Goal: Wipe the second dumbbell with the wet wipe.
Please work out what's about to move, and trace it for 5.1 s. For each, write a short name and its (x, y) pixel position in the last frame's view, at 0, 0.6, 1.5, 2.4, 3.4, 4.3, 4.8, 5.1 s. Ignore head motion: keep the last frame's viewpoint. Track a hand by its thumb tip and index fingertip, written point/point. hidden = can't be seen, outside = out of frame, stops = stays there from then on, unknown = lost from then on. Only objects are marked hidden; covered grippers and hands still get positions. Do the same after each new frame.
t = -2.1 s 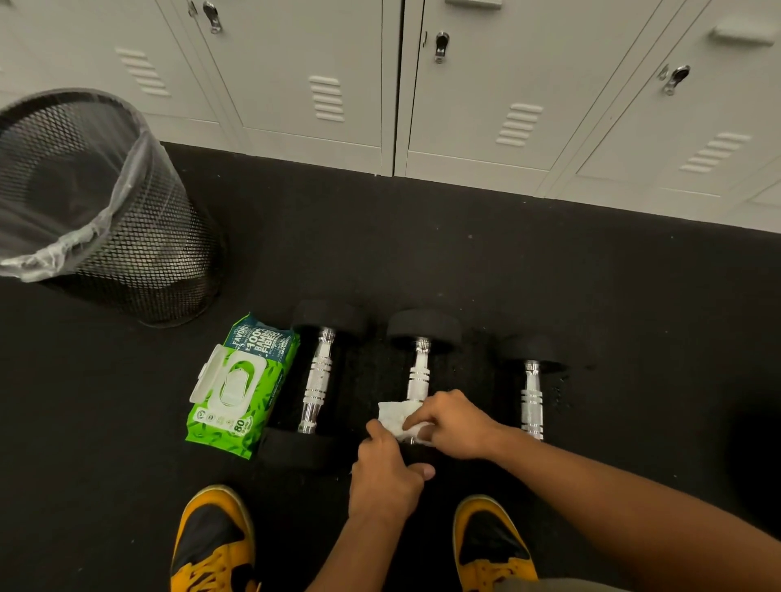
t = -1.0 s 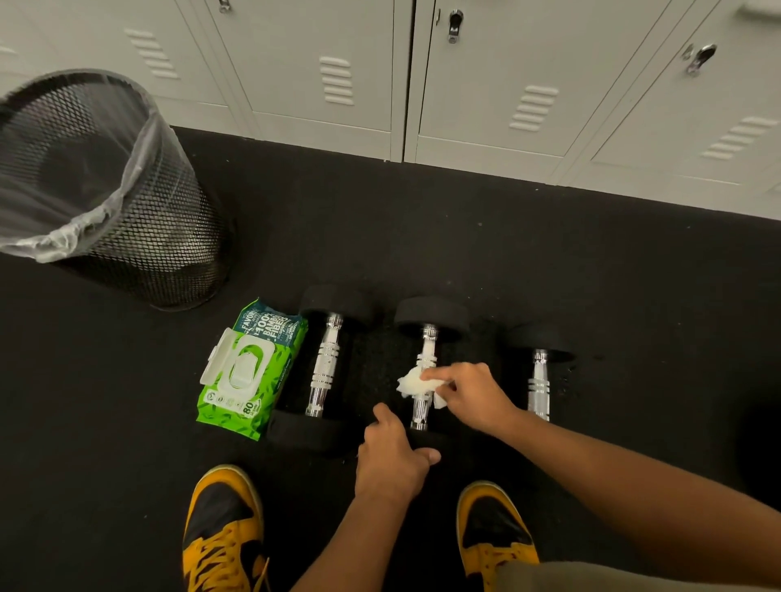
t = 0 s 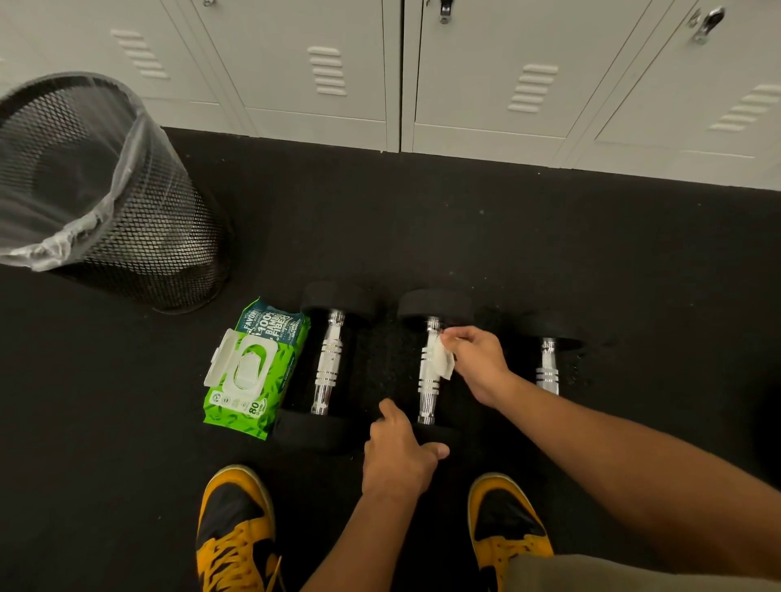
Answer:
white wet wipe: (442, 358) (428, 356) (428, 410) (437, 382) (412, 397) (410, 335) (456, 349) (442, 349)
right hand: (441, 339)/(442, 334) (440, 349)/(423, 346) (441, 415)/(420, 407) (431, 394)/(424, 369) (413, 400)/(410, 388) (431, 355)/(414, 334) (460, 370)/(452, 337) (440, 352)/(430, 341)

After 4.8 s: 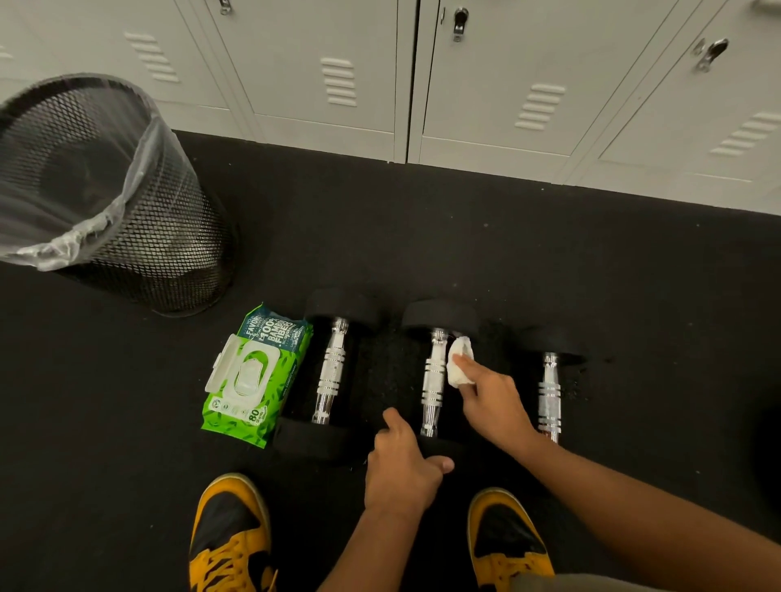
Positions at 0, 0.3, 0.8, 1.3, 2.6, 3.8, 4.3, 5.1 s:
white wet wipe: (460, 361) (445, 361) (437, 379) (439, 419) (440, 347) (445, 409) (406, 355) (432, 351)
right hand: (464, 383)/(456, 349) (443, 364)/(433, 352) (447, 373)/(432, 372) (437, 425)/(431, 421) (441, 346)/(437, 356) (444, 403)/(439, 407) (433, 393)/(409, 364) (412, 394)/(428, 394)

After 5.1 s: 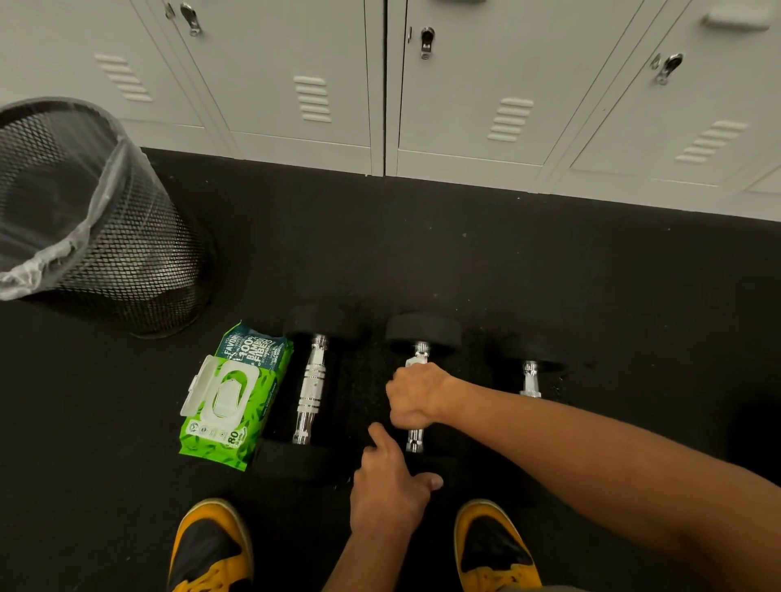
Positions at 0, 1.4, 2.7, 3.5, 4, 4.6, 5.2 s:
white wet wipe: (412, 364) (426, 369) (435, 381) (421, 400) (422, 432) (415, 385) (421, 432)
left hand: (440, 474)/(383, 425) (430, 471)/(375, 424) (425, 471)/(371, 420) (422, 471)/(367, 418) (420, 472)/(365, 419) (413, 470)/(362, 418) (414, 469)/(363, 420)
right hand: (392, 408)/(409, 407) (431, 362)/(424, 359) (435, 380)/(430, 378) (421, 404)/(408, 399) (421, 437)/(414, 437) (426, 384)/(415, 380) (424, 437)/(416, 434)

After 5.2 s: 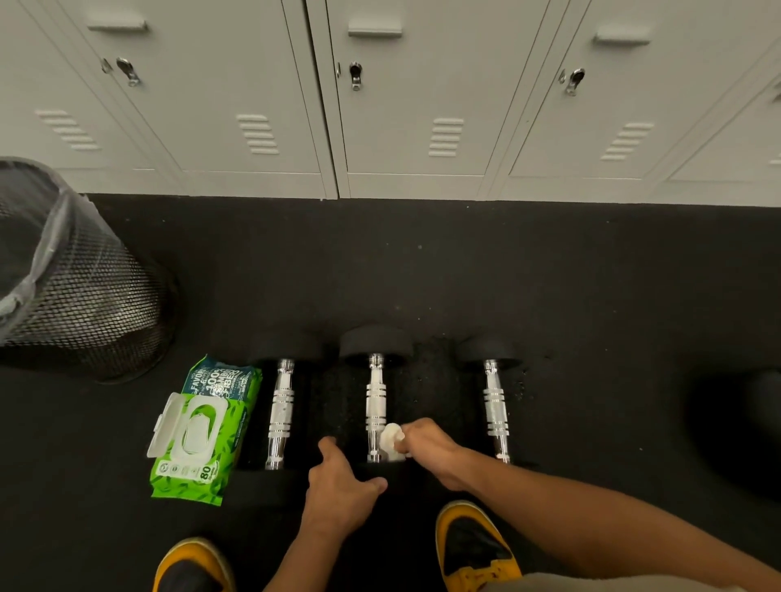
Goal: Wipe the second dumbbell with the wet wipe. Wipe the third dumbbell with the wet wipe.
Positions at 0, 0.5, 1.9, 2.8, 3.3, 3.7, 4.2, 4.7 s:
white wet wipe: (392, 442) (406, 435) (524, 419) (516, 414) (506, 386) (493, 372) (493, 387) (498, 407)
left hand: (385, 479)/(333, 437) (388, 481)/(345, 442) (494, 550)/(465, 487) (517, 483)/(512, 455) (513, 482)/(511, 449) (510, 485)/(515, 445) (507, 488)/(512, 448) (509, 488)/(511, 451)
right hand: (395, 447)/(388, 444) (416, 439)/(403, 435) (545, 433)/(535, 401) (523, 425)/(521, 404) (517, 388)/(523, 372) (499, 372)/(501, 369) (497, 384)/(500, 378) (506, 407)/(507, 402)

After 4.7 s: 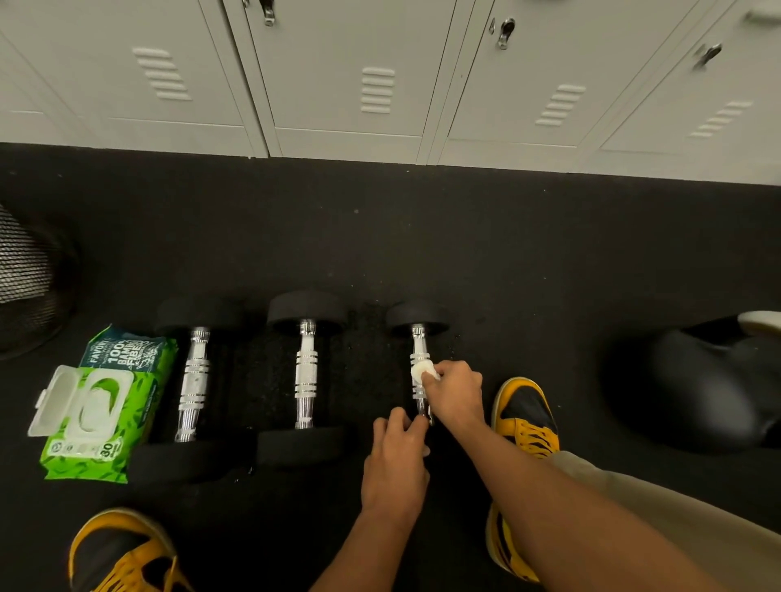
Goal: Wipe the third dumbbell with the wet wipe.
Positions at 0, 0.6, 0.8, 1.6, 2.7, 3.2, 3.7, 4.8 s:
white wet wipe: (423, 371) (425, 405) (425, 407) (398, 349) (403, 415) (412, 344) (389, 341) (399, 401)
small black dumbbell with chrome handle: (420, 371) (418, 372) (419, 373) (403, 380) (403, 370) (399, 374) (393, 376) (393, 370)
left hand: (426, 448)/(430, 412) (434, 438)/(423, 416) (446, 436)/(424, 417) (397, 440)/(402, 411) (400, 438)/(405, 411) (395, 434)/(402, 409) (393, 443)/(402, 407) (399, 443)/(405, 411)
right hand: (430, 371)/(433, 366) (430, 406)/(432, 405) (435, 407)/(436, 411) (402, 349)/(398, 334) (407, 414)/(400, 412) (419, 343)/(414, 330) (396, 341)/(390, 325) (397, 407)/(387, 393)

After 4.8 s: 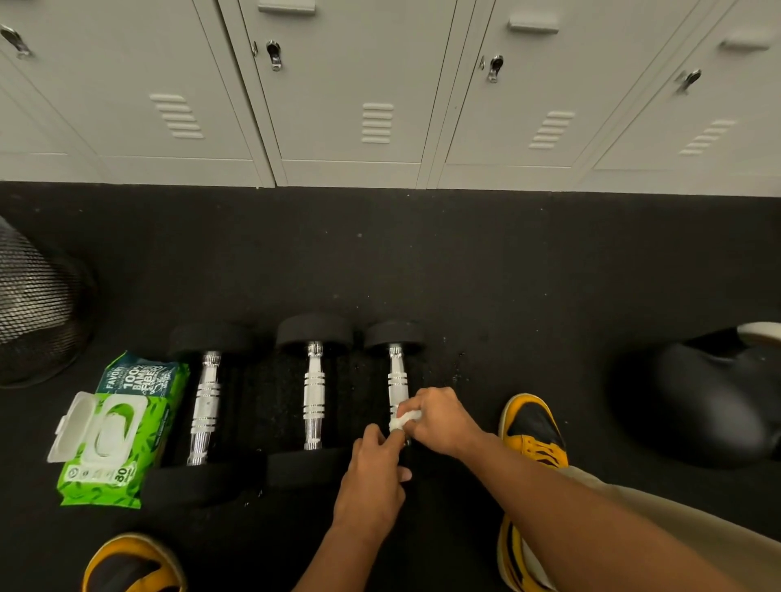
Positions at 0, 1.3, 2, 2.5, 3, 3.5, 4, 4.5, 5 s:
white wet wipe: (405, 420) (400, 377) (410, 434) (415, 426) (413, 422) (409, 385) (405, 364) (411, 402) (418, 423)
right hand: (404, 426)/(394, 413) (401, 381)/(396, 363) (409, 439)/(406, 434) (415, 427)/(411, 417) (416, 432)/(408, 416) (410, 391)/(408, 377) (403, 370)/(406, 358) (412, 411)/(409, 398) (416, 429)/(412, 417)

